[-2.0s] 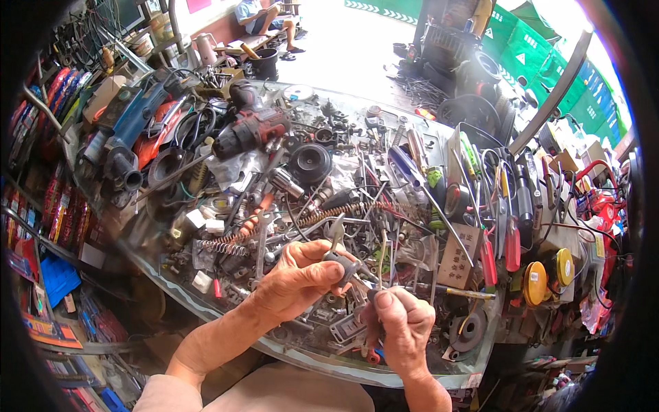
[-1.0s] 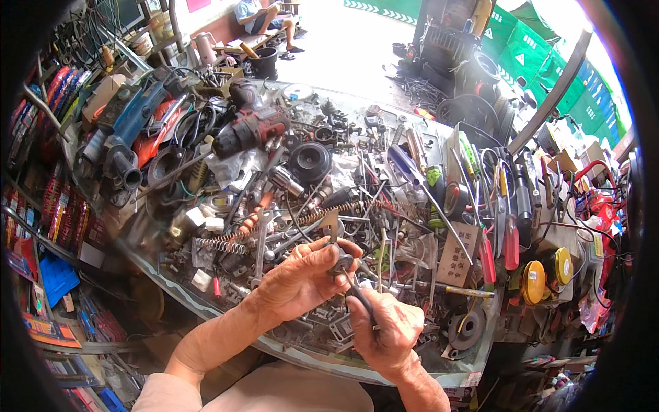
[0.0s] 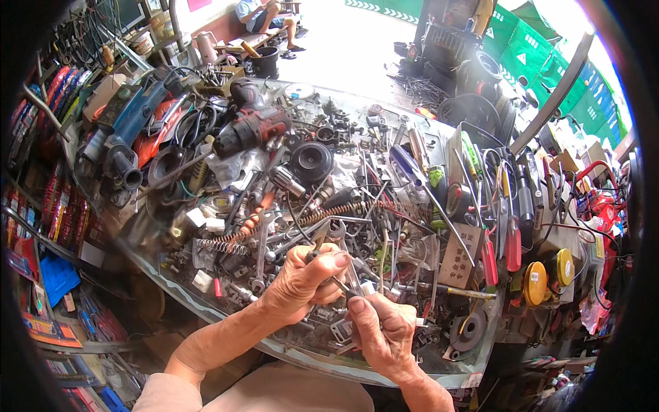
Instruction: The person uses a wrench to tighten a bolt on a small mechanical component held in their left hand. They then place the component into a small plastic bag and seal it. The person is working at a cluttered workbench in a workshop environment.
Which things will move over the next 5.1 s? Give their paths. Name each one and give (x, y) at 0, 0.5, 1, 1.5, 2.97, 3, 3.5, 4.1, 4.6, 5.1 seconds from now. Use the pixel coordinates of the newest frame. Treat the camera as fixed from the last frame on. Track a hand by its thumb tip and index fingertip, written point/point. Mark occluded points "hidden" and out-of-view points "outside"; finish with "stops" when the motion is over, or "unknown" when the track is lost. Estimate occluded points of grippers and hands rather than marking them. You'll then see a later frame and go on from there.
small black lock cylinder with metal latch: (320, 264) (324, 268) (344, 250) (344, 252) (343, 256) (344, 255) (340, 251) (350, 247) (347, 253) (334, 205)
bunch of black-headed keys: (351, 296) (355, 291) (368, 287) (393, 290) (370, 288) (371, 288) (366, 295) (372, 294) (360, 304) (394, 248)
left hand: (344, 253)/(336, 275) (336, 246)/(340, 274) (332, 241)/(347, 250) (327, 236)/(346, 253) (338, 254)/(356, 250) (338, 253)/(357, 250) (332, 243)/(351, 238) (350, 251)/(367, 250) (363, 243)/(367, 262) (345, 188)/(345, 199)
right hand: (346, 307)/(352, 317) (354, 299)/(354, 305) (366, 295)/(359, 299) (402, 295)/(381, 308) (382, 288)/(361, 317) (380, 289)/(360, 316) (372, 299)/(360, 319) (373, 296)/(362, 318) (361, 309)/(357, 322) (401, 231)/(396, 226)

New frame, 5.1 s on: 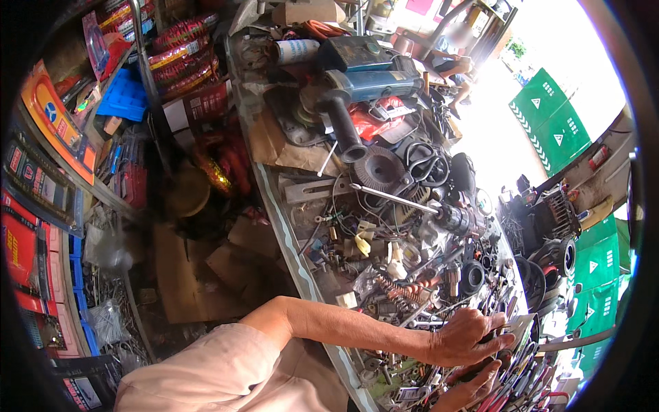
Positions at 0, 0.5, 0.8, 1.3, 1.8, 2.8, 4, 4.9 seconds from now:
small black lock cylinder with metal latch: (490, 336) (477, 335) (473, 336) (477, 323) (470, 325) (470, 325) (468, 332) (471, 330)
bunch of black-headed keys: (477, 369) (469, 367) (466, 369) (464, 362) (464, 346) (473, 347) (474, 354) (471, 352)
left hand: (510, 340)/(492, 334) (488, 336)/(483, 327) (483, 337)/(475, 331) (495, 330)/(475, 339) (478, 320)/(473, 329) (478, 316)/(472, 325) (476, 324)/(471, 334) (478, 325)/(472, 332)
right hand: (494, 366)/(482, 357) (486, 356)/(467, 359) (480, 364)/(458, 371) (479, 360)/(458, 369) (467, 350)/(453, 355) (478, 348)/(456, 355) (481, 356)/(457, 364) (473, 355)/(468, 362)

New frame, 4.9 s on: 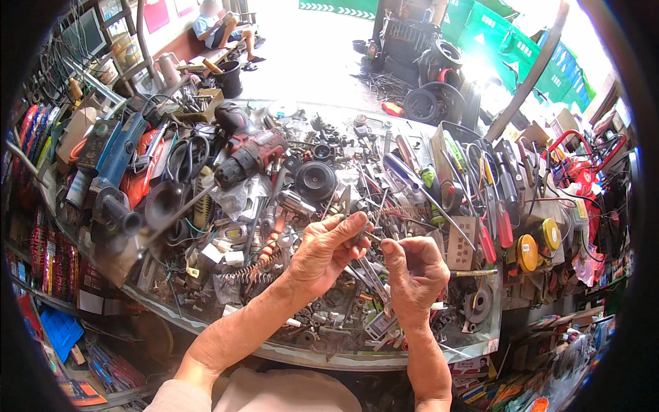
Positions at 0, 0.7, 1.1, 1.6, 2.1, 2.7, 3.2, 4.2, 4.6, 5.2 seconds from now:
small black lock cylinder with metal latch: (357, 227) (359, 231) (343, 215) (343, 216) (348, 220) (351, 221) (348, 221) (350, 224) (356, 223) (348, 225)
bunch of black-headed keys: (383, 243) (388, 243) (403, 244) (397, 239) (385, 242) (384, 242) (381, 241) (383, 243) (387, 240) (380, 244)
left hand: (354, 217)/(364, 224) (356, 221)/(367, 227) (332, 196)/(349, 207) (331, 196)/(350, 210) (338, 197)/(359, 222) (352, 212)/(361, 222) (353, 211)/(359, 222) (359, 219)/(361, 223) (372, 216)/(364, 224) (362, 220)/(357, 226)
right hand: (386, 245)/(395, 251) (392, 240)/(396, 256) (417, 242)/(417, 256) (399, 247)/(405, 233) (387, 255)/(392, 234) (390, 255)/(391, 234) (383, 245)/(389, 245) (386, 244)/(386, 258) (397, 237)/(387, 257) (387, 244)/(384, 259)

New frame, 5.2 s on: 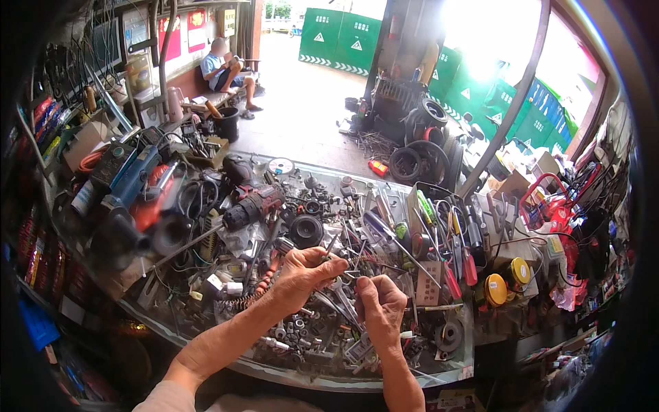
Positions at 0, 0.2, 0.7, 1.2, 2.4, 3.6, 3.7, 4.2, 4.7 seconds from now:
small black lock cylinder with metal latch: (332, 265) (332, 265) (320, 272) (354, 254) (301, 280) stops
bunch of black-headed keys: (357, 280) (358, 279) (342, 290) (368, 279) (331, 296) stops
left hand: (343, 261)/(339, 266) (342, 262)/(340, 265) (327, 270)/(326, 275) (363, 251)/(360, 257) (297, 278)/(311, 274) (302, 289)/(315, 279) (301, 286)/(314, 276) stops
right hand: (363, 280)/(361, 293) (365, 279)/(360, 296) (347, 289)/(343, 304) (376, 276)/(366, 295) (330, 297)/(332, 301) (342, 295)/(335, 311) (339, 295)/(334, 309) stops

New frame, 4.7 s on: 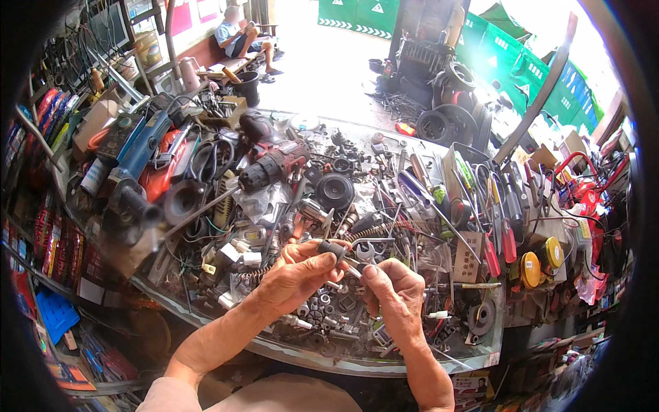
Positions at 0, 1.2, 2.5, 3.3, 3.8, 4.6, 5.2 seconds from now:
bunch of black-headed keys: (364, 270) (365, 273) (378, 285) (363, 280) (363, 280) (408, 257) (376, 271)
left hand: (326, 256)/(344, 247) (325, 254)/(344, 246) (316, 244)/(342, 249) (324, 261)/(345, 253) (326, 259)/(345, 252) (306, 234)/(337, 242) (310, 238)/(342, 248)
right hand: (369, 268)/(365, 282) (363, 275)/(368, 284) (365, 281)/(372, 284) (361, 285)/(365, 294) (364, 282)/(365, 294) (418, 254)/(400, 263) (374, 273)/(382, 258)

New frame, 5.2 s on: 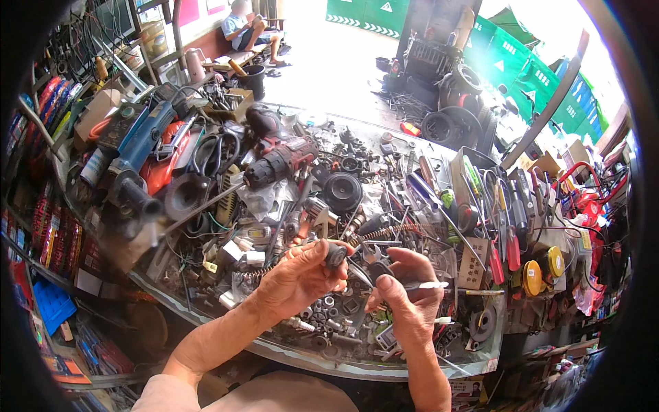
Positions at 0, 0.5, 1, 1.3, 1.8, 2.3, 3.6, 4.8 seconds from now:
small black lock cylinder with metal latch: (334, 254) (333, 253) (334, 255) (332, 257) (333, 258) (333, 258) (328, 250) (339, 268)
bunch of black-headed keys: (383, 275) (379, 288) (377, 291) (387, 288) (386, 285) (388, 287) (421, 266) (364, 295)
left hand: (317, 239)/(348, 250) (316, 238)/(346, 249) (324, 245)/(346, 250) (329, 253)/(347, 252) (331, 258)/(349, 252) (334, 260)/(349, 253) (315, 234)/(340, 245) (332, 253)/(346, 261)
right hand: (381, 278)/(389, 262) (370, 290)/(370, 275) (364, 288)/(367, 273) (371, 284)/(378, 269) (375, 279)/(375, 276) (379, 277)/(376, 278) (413, 270)/(400, 260) (354, 301)/(358, 301)

